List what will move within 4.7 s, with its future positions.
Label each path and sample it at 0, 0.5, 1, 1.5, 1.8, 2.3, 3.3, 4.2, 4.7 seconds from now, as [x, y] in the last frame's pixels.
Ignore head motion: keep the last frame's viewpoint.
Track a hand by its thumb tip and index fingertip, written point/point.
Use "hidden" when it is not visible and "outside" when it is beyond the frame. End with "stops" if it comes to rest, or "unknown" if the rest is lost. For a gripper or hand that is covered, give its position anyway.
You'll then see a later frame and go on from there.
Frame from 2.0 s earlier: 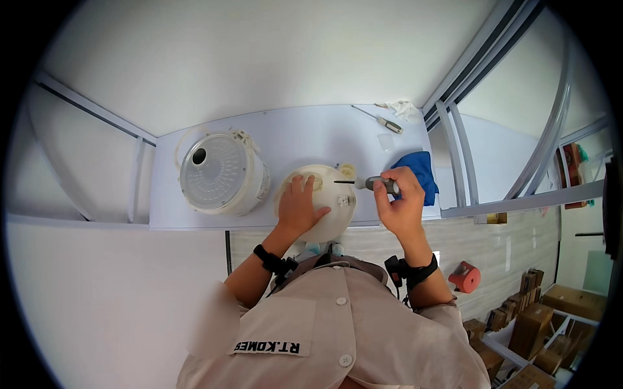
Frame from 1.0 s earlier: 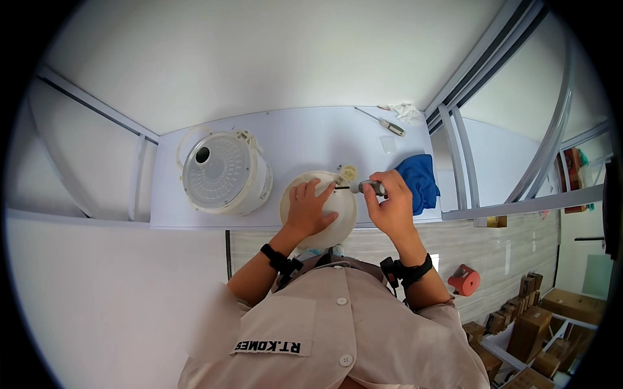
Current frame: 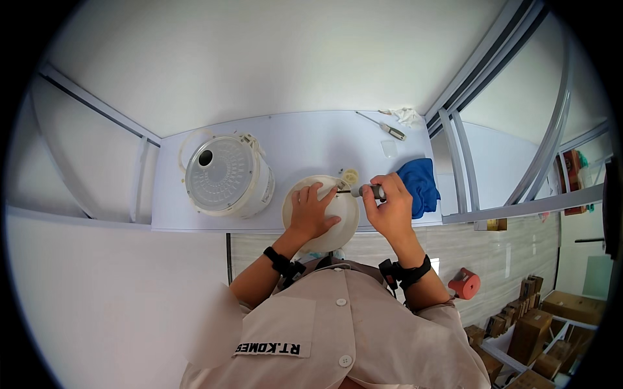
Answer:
grey electric screwdriver: [368, 192] [366, 191] [359, 184] [354, 180] [354, 178] [346, 189] [351, 197] [354, 192] [357, 190]
right hand: [366, 188]/[372, 183] [363, 187]/[369, 181] [348, 177]/[366, 179] [347, 182]/[362, 176] [348, 181]/[364, 176] [347, 194]/[343, 181] [350, 201]/[352, 181] [354, 196]/[353, 175] [361, 196]/[362, 180]

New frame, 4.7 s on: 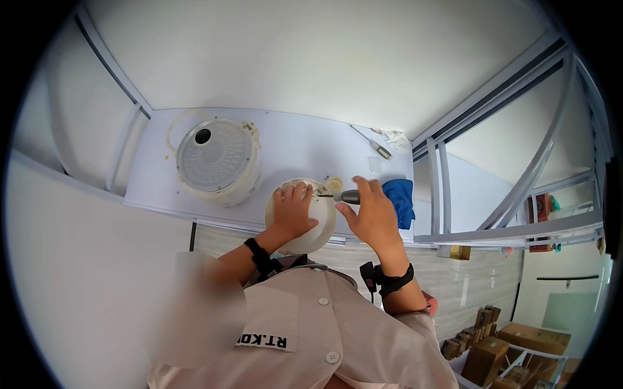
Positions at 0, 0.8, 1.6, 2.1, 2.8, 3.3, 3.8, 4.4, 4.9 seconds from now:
grey electric screwdriver: [347, 196] [337, 192] [336, 199] [340, 200] [352, 191] [371, 193] [384, 200] [352, 193] [345, 198]
left hand: [313, 222]/[309, 188] [304, 222]/[303, 189] [305, 223]/[307, 191] [308, 204]/[307, 197] [309, 196]/[306, 196] [316, 185]/[315, 182] [319, 175]/[321, 167] [304, 204]/[305, 197] [305, 208]/[305, 203]
right hand: [349, 202]/[353, 187] [334, 195]/[342, 179] [336, 204]/[337, 184] [338, 205]/[345, 186] [352, 197]/[365, 180] [368, 199]/[382, 185] [381, 205]/[395, 193] [348, 196]/[359, 180] [341, 199]/[351, 184]

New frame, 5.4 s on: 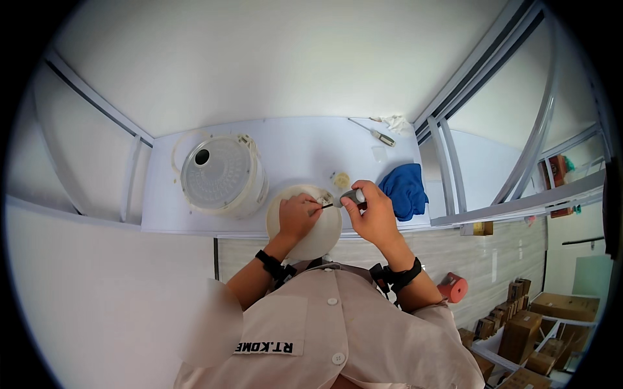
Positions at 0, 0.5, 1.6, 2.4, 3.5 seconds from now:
grey electric screwdriver: [350, 198] [345, 203] [343, 198] [330, 201] [334, 201]
right hand: [342, 200]/[353, 188] [334, 202]/[351, 190] [339, 201]/[347, 187] [332, 208]/[325, 197] [339, 210]/[333, 187]

